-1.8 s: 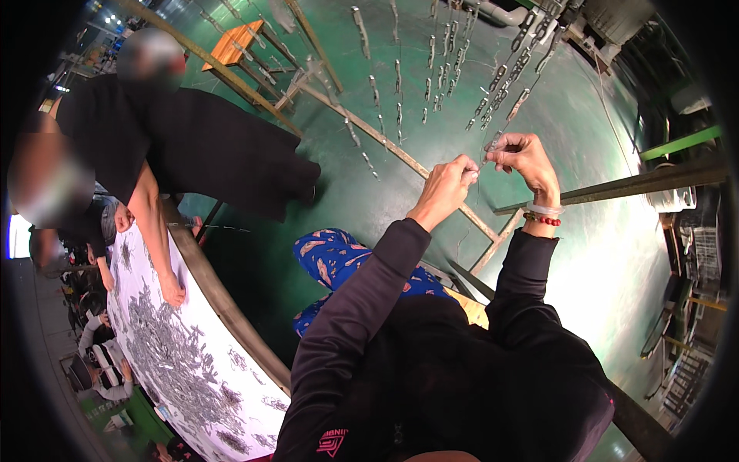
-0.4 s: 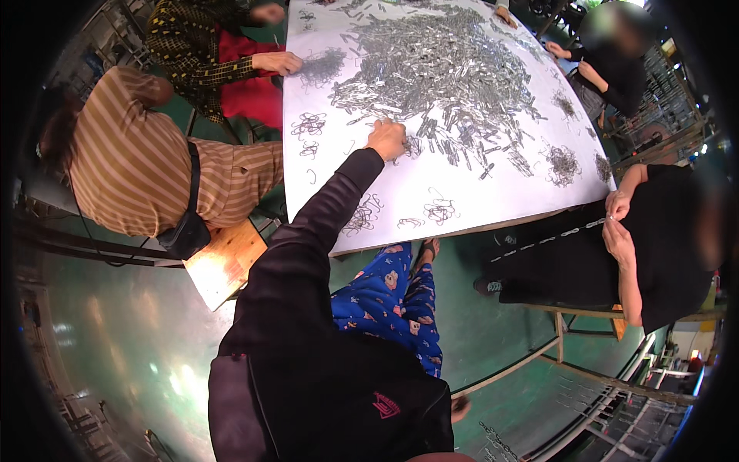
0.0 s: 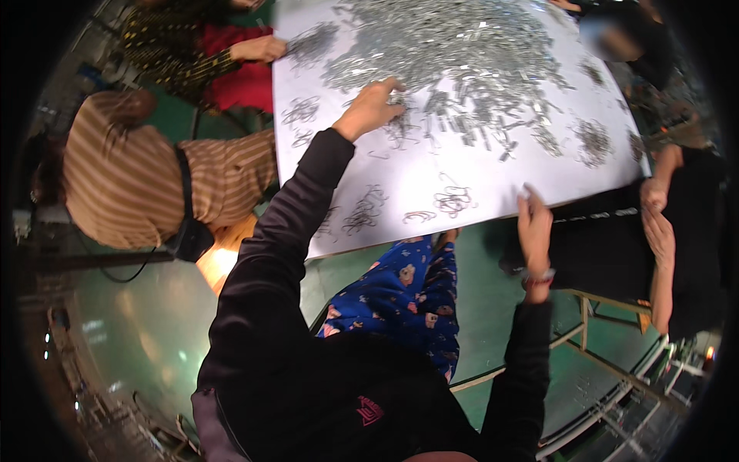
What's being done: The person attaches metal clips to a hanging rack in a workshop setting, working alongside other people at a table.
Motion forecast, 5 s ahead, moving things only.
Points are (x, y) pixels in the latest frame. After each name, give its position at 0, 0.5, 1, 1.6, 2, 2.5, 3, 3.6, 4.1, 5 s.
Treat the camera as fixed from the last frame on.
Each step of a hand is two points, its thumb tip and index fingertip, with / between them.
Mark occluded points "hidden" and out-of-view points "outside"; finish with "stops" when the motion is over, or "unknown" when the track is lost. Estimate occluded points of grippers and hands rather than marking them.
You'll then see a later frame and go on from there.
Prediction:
chain of metal clips and wire hooks: hidden (502, 154) (482, 220) (468, 242) (476, 257) (481, 251) (520, 277) (528, 302) stops
left hand: (399, 106)/(400, 91) (377, 159)/(374, 159) (478, 213)/(480, 211) (468, 234)/(473, 228) (473, 259)/(472, 258) (480, 248)/(480, 246) (503, 280)/(505, 276) (440, 168)/(442, 164) (438, 164)/(438, 162) (522, 304)/(522, 298)
right hand: (525, 197)/(528, 191) (499, 152)/(505, 153) (480, 221)/(480, 215) (466, 250)/(471, 239) (490, 156)/(492, 154) (495, 194)/(499, 184) (522, 288)/(536, 276) (525, 306)/(535, 299) (511, 310)/(524, 304) (501, 311)/(508, 305)

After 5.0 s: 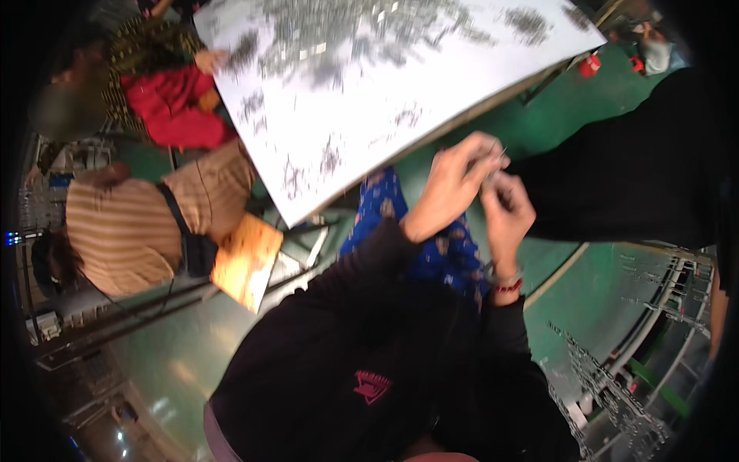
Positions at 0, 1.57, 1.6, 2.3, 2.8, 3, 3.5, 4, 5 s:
chain of metal clips and wire hooks: (498, 171) (463, 128) (461, 133) (482, 174) (479, 165) (473, 159) (450, 164) (455, 158) (470, 134)
left hand: (492, 167)/(490, 162) (454, 151)/(454, 147) (452, 153)/(452, 148) (351, 77)/(352, 72) (344, 76)/(343, 71) (371, 73)/(366, 72) (449, 146)/(447, 145) (448, 160)/(446, 155) (459, 148)/(455, 142)
right hand: (483, 191)/(487, 181) (473, 146)/(479, 123) (470, 148)/(476, 124) (480, 185)/(485, 172) (476, 179)/(481, 167) (470, 173)/(475, 160) (453, 174)/(455, 161) (446, 74)/(442, 74) (473, 130)/(479, 114)

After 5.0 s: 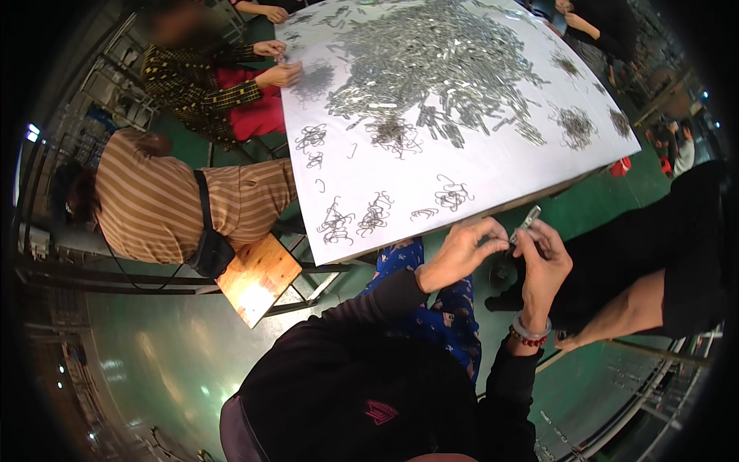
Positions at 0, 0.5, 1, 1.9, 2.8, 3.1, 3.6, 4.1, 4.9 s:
chain of metal clips and wire hooks: (516, 234) (507, 247) (504, 243) (497, 272) (489, 269) (488, 266) (471, 264) (473, 258) (495, 246)
left hand: (503, 243)/(501, 237) (408, 146)/(406, 143) (428, 145)/(423, 142) (496, 242)/(501, 239) (484, 232)/(487, 229) (481, 231)/(485, 230) (469, 236)/(472, 237) (464, 255)/(465, 255) (491, 278)/(491, 266)
right hand: (520, 232)/(529, 219) (502, 254)/(511, 245) (497, 253)/(506, 243) (512, 267)/(520, 256) (541, 355)/(554, 355) (535, 348)/(547, 347) (524, 329)/(535, 324) (506, 222)/(502, 214) (500, 139)/(492, 128)

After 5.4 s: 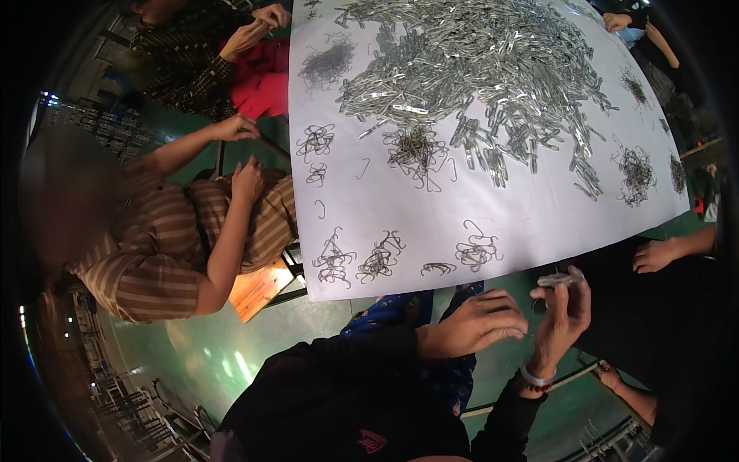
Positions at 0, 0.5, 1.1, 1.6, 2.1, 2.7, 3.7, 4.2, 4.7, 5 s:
chain of metal clips and wire hooks: (527, 335) (552, 321) (531, 337) (540, 327) (527, 341) (528, 349) (514, 394) (502, 381) (510, 369) (498, 381)
left hand: (518, 338)/(523, 329) (536, 332)/(537, 322) (505, 290)/(507, 260) (456, 157)/(459, 152) (531, 352)/(533, 342) (518, 358)/(521, 349) (506, 393)/(508, 389) (499, 377)/(500, 374) (503, 362)/(509, 362) (501, 372)/(506, 372)
right hand: (560, 282)/(568, 266) (553, 325)/(570, 313) (542, 343)/(564, 328) (541, 330)/(558, 318) (519, 336)/(538, 325) (509, 348)/(527, 343) (561, 207)/(569, 203) (546, 200)/(544, 194) (546, 189)/(545, 179) (582, 183)/(577, 180)

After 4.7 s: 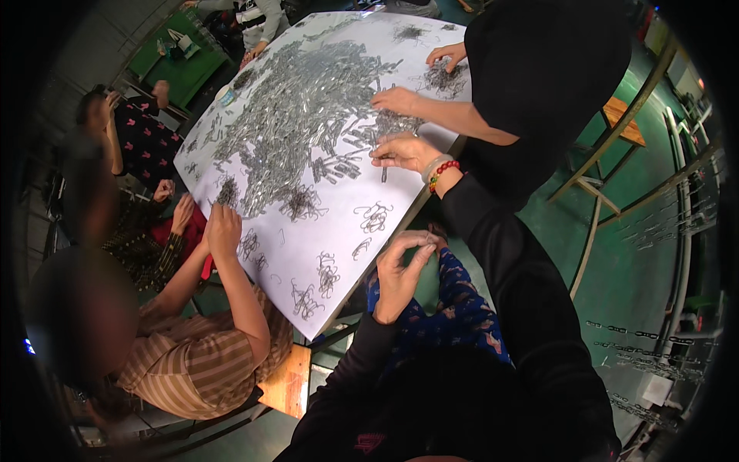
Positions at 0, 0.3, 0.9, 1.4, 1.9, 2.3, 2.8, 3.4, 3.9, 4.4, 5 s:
chain of metal clips and wire hooks: (438, 246) (439, 259) (442, 267) (448, 239) (447, 215) (432, 227) (429, 226) (420, 232) (427, 220) (410, 248) (440, 216)
left hand: (430, 247)/(427, 242) (435, 253)/(433, 248) (438, 269)/(433, 266) (442, 242)/(438, 236) (447, 231)/(439, 219) (289, 230)/(282, 235) (363, 199)/(364, 199) (412, 215)/(410, 211) (419, 222)/(418, 218) (409, 232)/(411, 229) (434, 225)/(429, 217)
right hand: (373, 151)/(372, 147) (373, 127)/(373, 128) (378, 78)/(370, 78) (457, 215)/(456, 202) (453, 203)/(455, 196) (439, 211)/(439, 202) (432, 217)/(434, 208) (424, 232)/(422, 221) (399, 164)/(380, 156) (395, 180)/(393, 174) (444, 198)/(444, 188)

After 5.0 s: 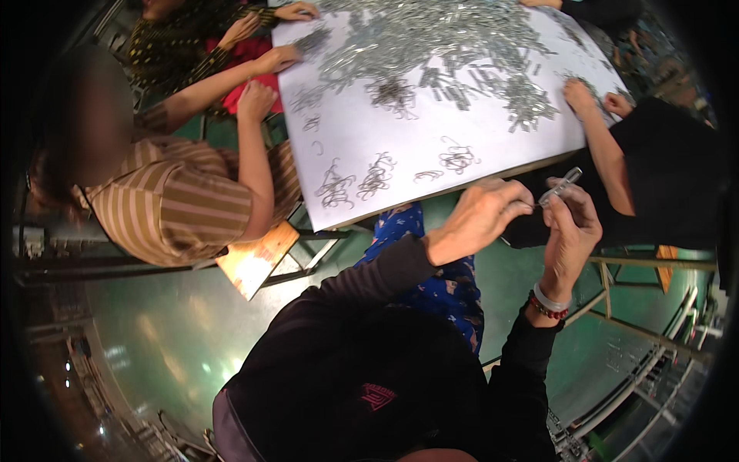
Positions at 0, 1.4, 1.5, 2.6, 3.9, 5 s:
chain of metal clips and wire hooks: (538, 206) (534, 204) (529, 207) (610, 337) outside hidden
left hand: (526, 209)/(527, 199) (553, 175)/(554, 167) (556, 175)/(557, 166) unknown
right hand: (554, 195)/(561, 187) (538, 193)/(551, 171) (538, 193)/(555, 168) (694, 354)/(702, 347) unknown

